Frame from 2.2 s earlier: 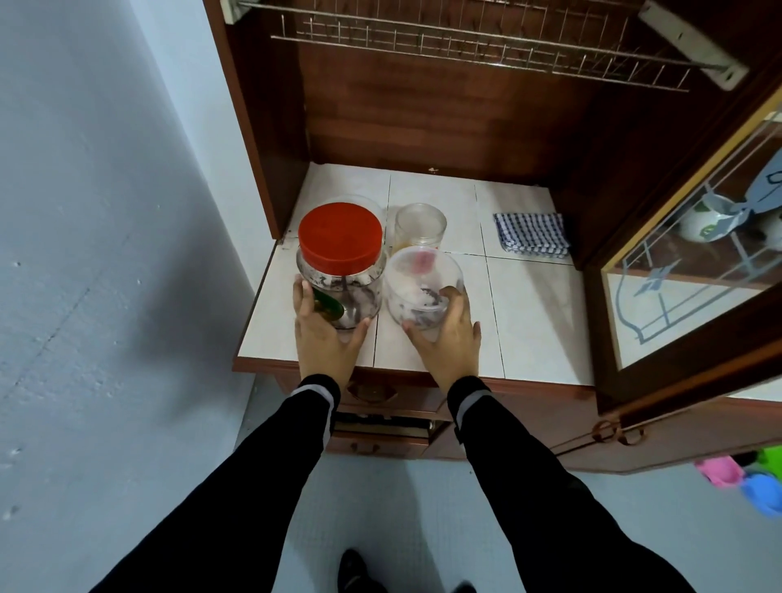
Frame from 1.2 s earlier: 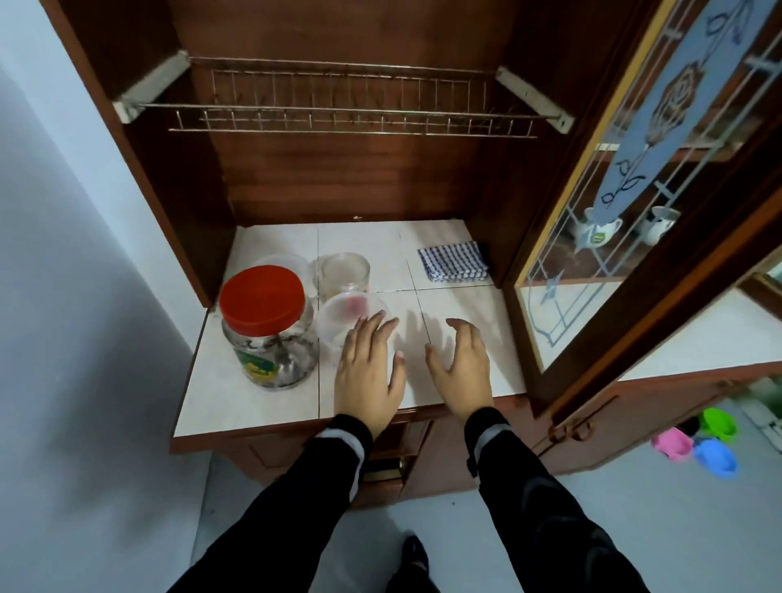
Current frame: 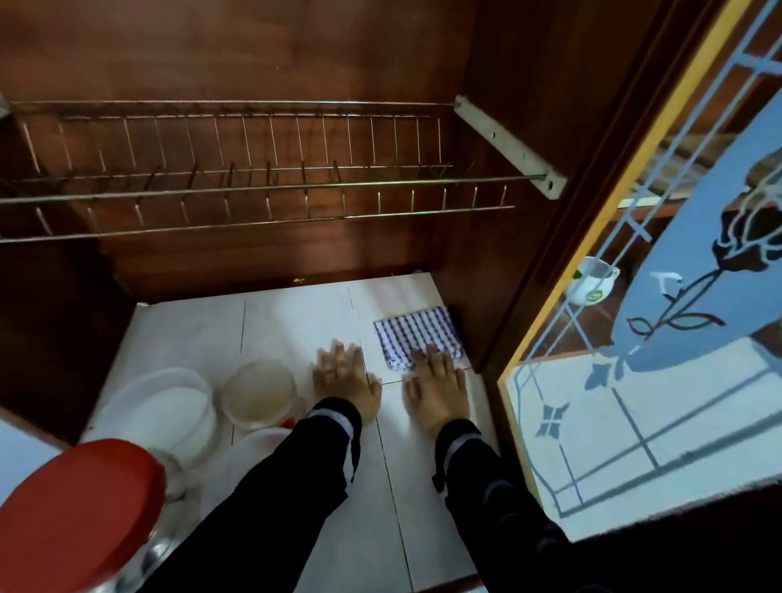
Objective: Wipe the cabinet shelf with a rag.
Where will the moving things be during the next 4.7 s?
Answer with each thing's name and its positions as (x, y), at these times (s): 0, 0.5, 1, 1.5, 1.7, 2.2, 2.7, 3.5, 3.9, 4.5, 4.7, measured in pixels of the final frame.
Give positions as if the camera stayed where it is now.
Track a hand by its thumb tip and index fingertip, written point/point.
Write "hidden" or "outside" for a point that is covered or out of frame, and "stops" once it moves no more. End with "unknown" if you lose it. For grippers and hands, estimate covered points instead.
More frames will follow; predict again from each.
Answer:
blue and white checkered rag: (419, 336) (423, 349) (424, 349) (442, 367) (445, 360) (451, 440) (488, 568) outside outside outside outside
left hand: (372, 375)/(353, 343) (368, 379)/(349, 342) (364, 376)/(345, 341) (384, 369)/(364, 334) (380, 370)/(363, 336) (370, 457)/(370, 406) outside/(390, 518) outside outside outside outside
right hand: (409, 378)/(415, 349) (383, 357)/(420, 330) (397, 365)/(407, 349) (427, 370)/(429, 379) (445, 374)/(448, 375) (447, 469)/(445, 473) outside outside outside outside outside

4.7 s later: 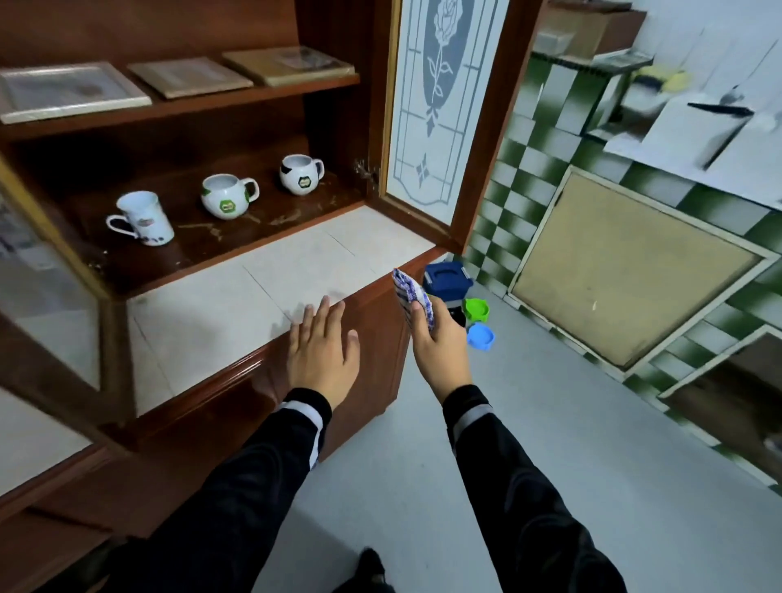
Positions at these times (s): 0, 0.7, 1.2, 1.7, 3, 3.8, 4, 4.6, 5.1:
blue and white checkered rag: (413, 296) (361, 195) (322, 104) outside outside outside outside outside outside
left hand: (349, 332)/(338, 304) (317, 224)/(301, 207) (282, 138)/(258, 121) (232, 13)/outside outside outside outside outside outside
right hand: (416, 304)/(412, 301) (366, 196)/(361, 199) (328, 103)/(317, 102) outside outside outside outside outside outside

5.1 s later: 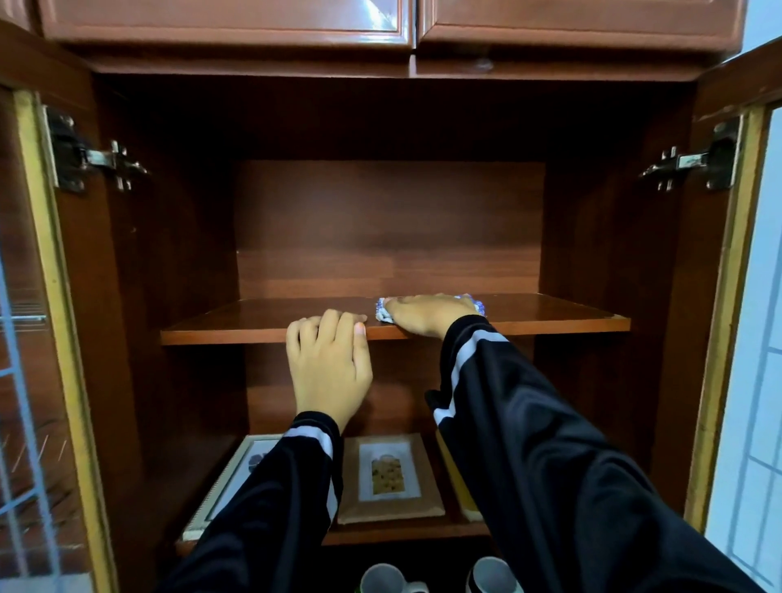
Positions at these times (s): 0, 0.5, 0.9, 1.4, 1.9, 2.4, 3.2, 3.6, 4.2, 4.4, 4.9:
blue and white checkered rag: (429, 308) (435, 311) (432, 308) (441, 319) (446, 324) (444, 325) (475, 323) (505, 325) (534, 323) (519, 323) (544, 323)
left hand: (349, 324)/(350, 324) (350, 324)/(352, 325) (351, 324)/(352, 324) (351, 323)/(352, 323) (350, 323)/(352, 322) (349, 325)/(349, 325) (350, 326)/(351, 326) (364, 324)/(357, 326) (406, 325)/(398, 323) stops
right hand: (389, 295)/(398, 298) (401, 301)/(399, 300) (403, 301)/(400, 303) (400, 308)/(404, 310) (401, 309)/(409, 307) (398, 308)/(408, 309) (440, 308)/(445, 323) (476, 306)/(476, 322) (515, 302)/(507, 317) (494, 302)/(489, 319) (527, 299)/(518, 316)

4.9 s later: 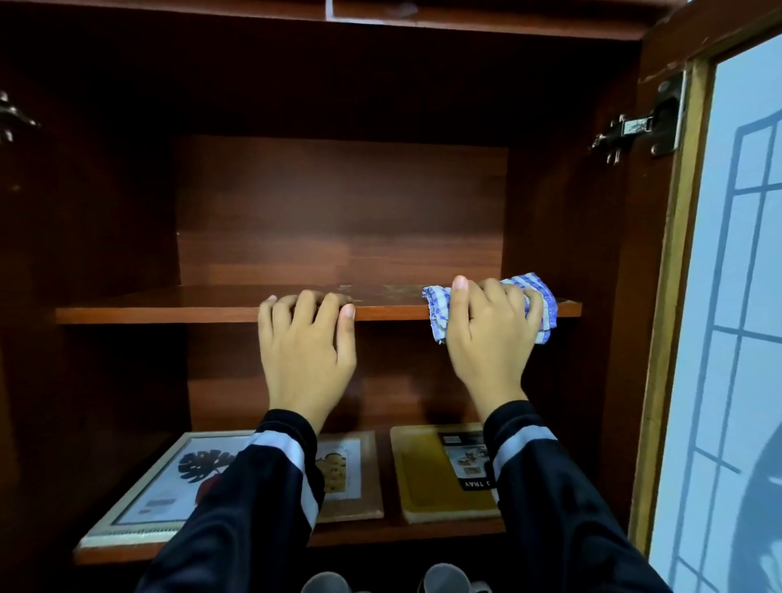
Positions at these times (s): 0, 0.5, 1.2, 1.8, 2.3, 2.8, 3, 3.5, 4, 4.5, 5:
blue and white checkered rag: (490, 307) (481, 309) (494, 308) (481, 309) (513, 307) (510, 307) (519, 309) (494, 306) (477, 304) (470, 308) (419, 309)
left hand: (337, 306)/(334, 308) (338, 306)/(334, 310) (335, 305)/(330, 310) (378, 312)/(369, 305) (388, 316)/(377, 311) (388, 316)/(378, 311) (388, 316)/(380, 311) (388, 316)/(378, 312) (383, 321)/(383, 308) (380, 327)/(385, 306) (285, 324)/(292, 306)
right hand: (470, 280)/(466, 300) (459, 285)/(457, 301) (469, 283)/(467, 305) (453, 290)/(456, 305) (488, 294)/(484, 304) (483, 309)/(489, 290) (491, 294)/(489, 303) (470, 280)/(466, 293) (445, 269)/(449, 311) (449, 263)/(458, 315) (397, 263)/(403, 290)

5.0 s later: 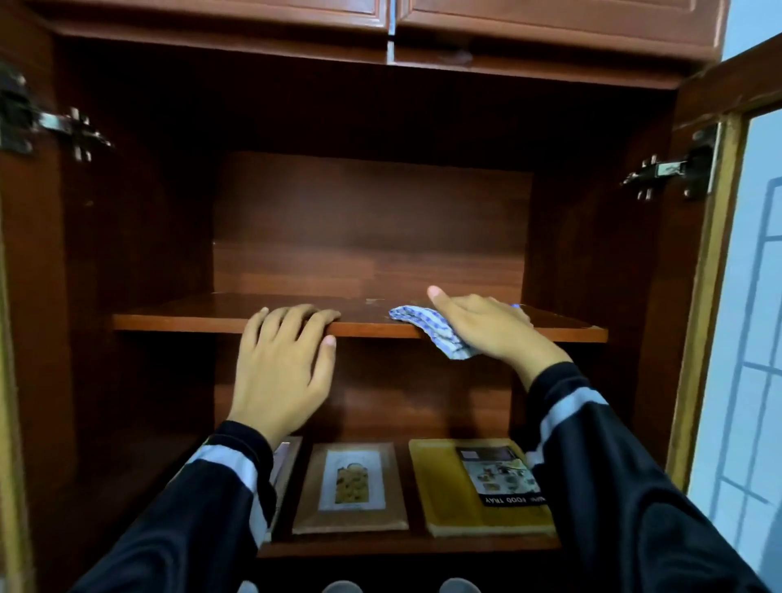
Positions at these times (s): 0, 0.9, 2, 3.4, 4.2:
blue and white checkered rag: (448, 328) (364, 324) (368, 319) (333, 325) (270, 325)
left hand: (324, 338)/(328, 320) (245, 347)/(259, 317) (245, 360)/(261, 319) (178, 379)/(197, 306) (40, 367)/(30, 290)
right hand: (431, 284)/(431, 309) (343, 281)/(361, 328) (320, 310)/(336, 326) (293, 301)/(293, 323) (221, 314)/(232, 307)

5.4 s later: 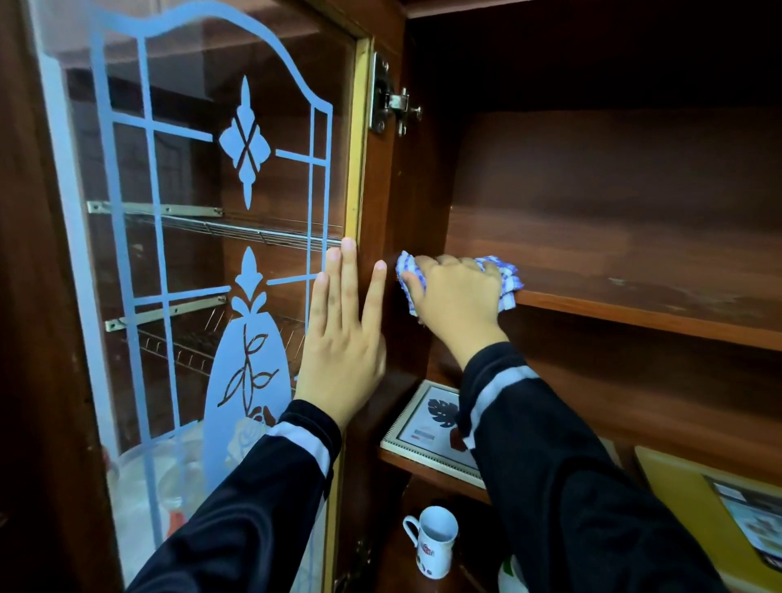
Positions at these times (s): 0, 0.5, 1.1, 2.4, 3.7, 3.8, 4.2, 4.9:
blue and white checkered rag: (457, 281) (466, 281) (449, 289) (544, 304) (566, 304) (551, 302) (574, 305) (644, 320)
left hand: (370, 314)/(373, 253) (370, 319)/(371, 255) (367, 319)/(369, 253) (450, 289)/(447, 275) (449, 290)/(444, 278) (449, 289)/(443, 278) (457, 287)/(445, 277) (502, 291)/(490, 282)
right hand: (410, 272)/(422, 267) (428, 250)/(431, 281) (419, 270)/(411, 280) (507, 292)/(503, 271) (527, 288)/(526, 281) (510, 286)/(511, 275) (531, 284)/(532, 282) (596, 306)/(591, 291)

